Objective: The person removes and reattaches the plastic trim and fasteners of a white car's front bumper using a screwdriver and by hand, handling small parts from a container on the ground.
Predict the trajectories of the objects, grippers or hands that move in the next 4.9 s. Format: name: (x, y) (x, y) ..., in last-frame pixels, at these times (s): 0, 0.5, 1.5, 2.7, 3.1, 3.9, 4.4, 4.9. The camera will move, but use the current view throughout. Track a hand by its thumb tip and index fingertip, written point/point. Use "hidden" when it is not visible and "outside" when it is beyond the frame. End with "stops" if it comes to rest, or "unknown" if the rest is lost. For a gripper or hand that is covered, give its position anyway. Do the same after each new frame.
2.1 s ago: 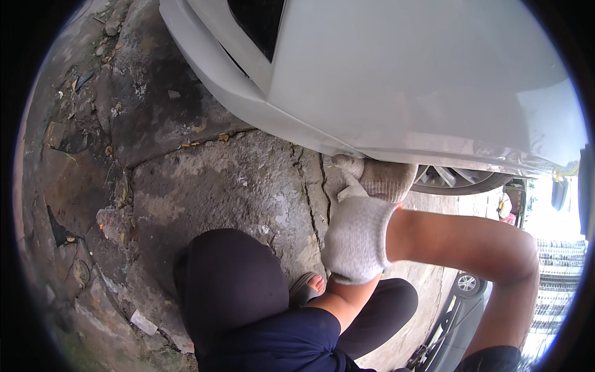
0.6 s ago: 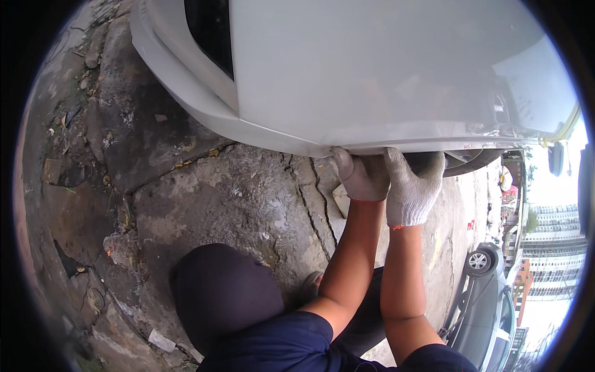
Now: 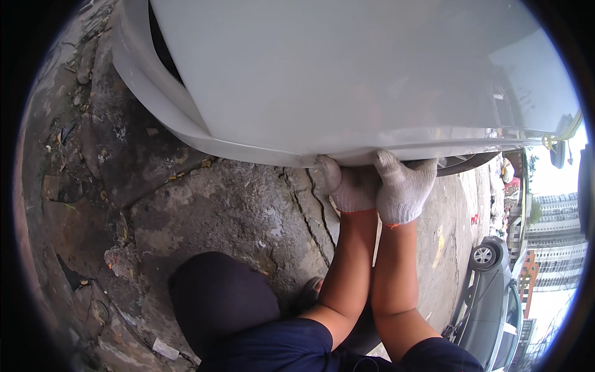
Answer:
right hand: (377, 150)/(409, 123) (404, 150)/(411, 146) (349, 244)/(360, 223) (320, 292)/(319, 287) (330, 257)/(330, 245) (460, 260)/(465, 244) (544, 193)/(538, 188) (561, 213)/(546, 196)

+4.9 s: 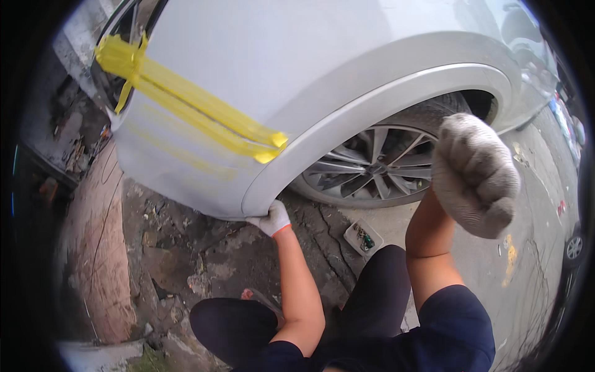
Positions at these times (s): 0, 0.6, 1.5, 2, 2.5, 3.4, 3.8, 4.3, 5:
left hand: (243, 217)/(247, 202) (255, 209)/(265, 193) (301, 223)/(303, 226) (263, 238)/(232, 221) (275, 218)/(250, 225) (251, 227)/(268, 225) (255, 238)/(277, 236) (248, 229)/(265, 228) (294, 228)/(295, 219)
right hand: (498, 195)/(473, 176) (324, 192)/(329, 198) (305, 237)/(319, 233) (309, 234)/(316, 231) (321, 256)/(326, 247) (360, 251)/(362, 231) (356, 248)/(364, 228) (338, 245)/(350, 228) (267, 249)/(276, 241)

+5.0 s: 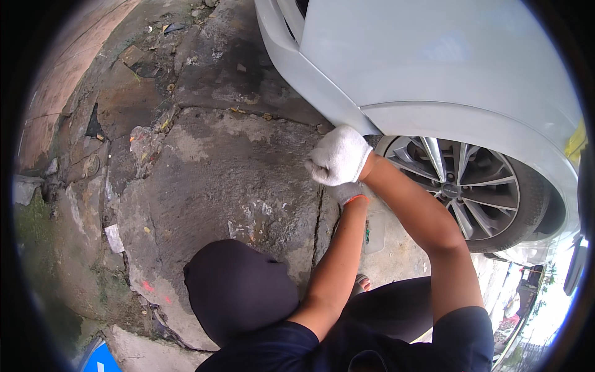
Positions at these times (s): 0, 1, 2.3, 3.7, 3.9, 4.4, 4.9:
left hand: (329, 162)/(334, 153) (334, 173)/(340, 173) (387, 133)/(403, 167) (386, 120)/(394, 151) (377, 130)/(391, 156) (374, 127)/(390, 157) (389, 139)/(398, 160)
right hand: (312, 165)/(330, 165) (499, 171)/(501, 181) (419, 223)/(427, 230) (395, 212)/(406, 219) (392, 212)/(405, 217) (394, 214)/(407, 220) (399, 205)/(409, 212)

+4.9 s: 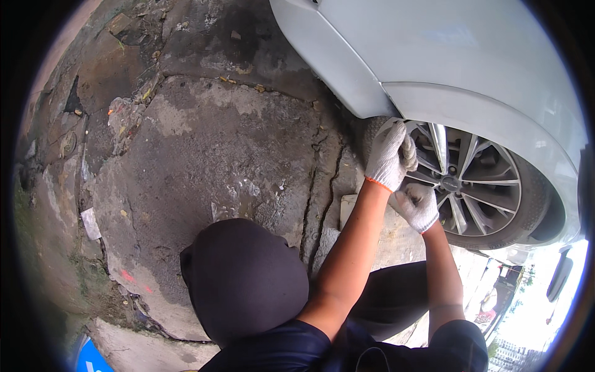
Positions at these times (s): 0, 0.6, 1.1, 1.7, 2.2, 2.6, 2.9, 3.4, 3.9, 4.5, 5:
screwdriver with green and yellow handle: hidden hidden hidden (394, 275) (394, 275) (394, 275) (394, 275) (394, 275) (394, 275) (356, 282) (428, 223)
left hand: (397, 121)/(405, 146) (428, 110)/(441, 134) (395, 129)/(393, 133) (361, 83)/(354, 70) (368, 131)/(353, 100) (376, 158)/(372, 142) (373, 122)/(366, 125) (381, 100)/(375, 107) (352, 196)/(350, 195) (344, 183)/(340, 175) (386, 153)/(379, 149)
right hand: (398, 194)/(408, 201) (384, 197)/(382, 183) (378, 160)/(376, 155) (381, 109)/(374, 97) (372, 101)/(367, 93) (384, 103)/(371, 92) (399, 106)/(381, 92) (399, 106)/(387, 99) (407, 216)/(401, 209) (352, 293)/(354, 292) (429, 246)/(429, 232)

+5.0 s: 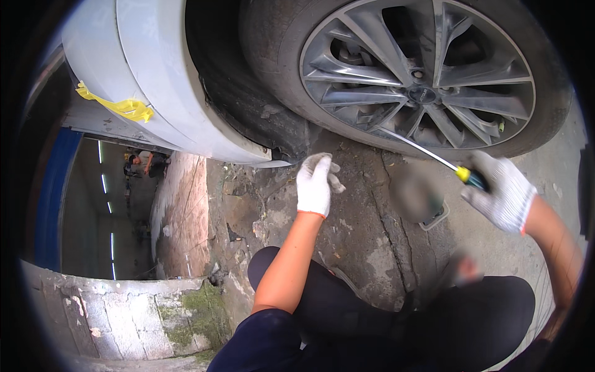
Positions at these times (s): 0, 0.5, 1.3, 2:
screwdriver with green and yellow handle: (444, 163) (333, 135) (335, 139) (330, 153)
left hand: (327, 158)/(329, 156) (247, 153)/(224, 155) (277, 140)/(223, 150) (278, 145)/(222, 149)
right hand: (469, 191)/(471, 168) (348, 148)/(351, 141) (348, 146)/(350, 142) (348, 158)/(349, 158)

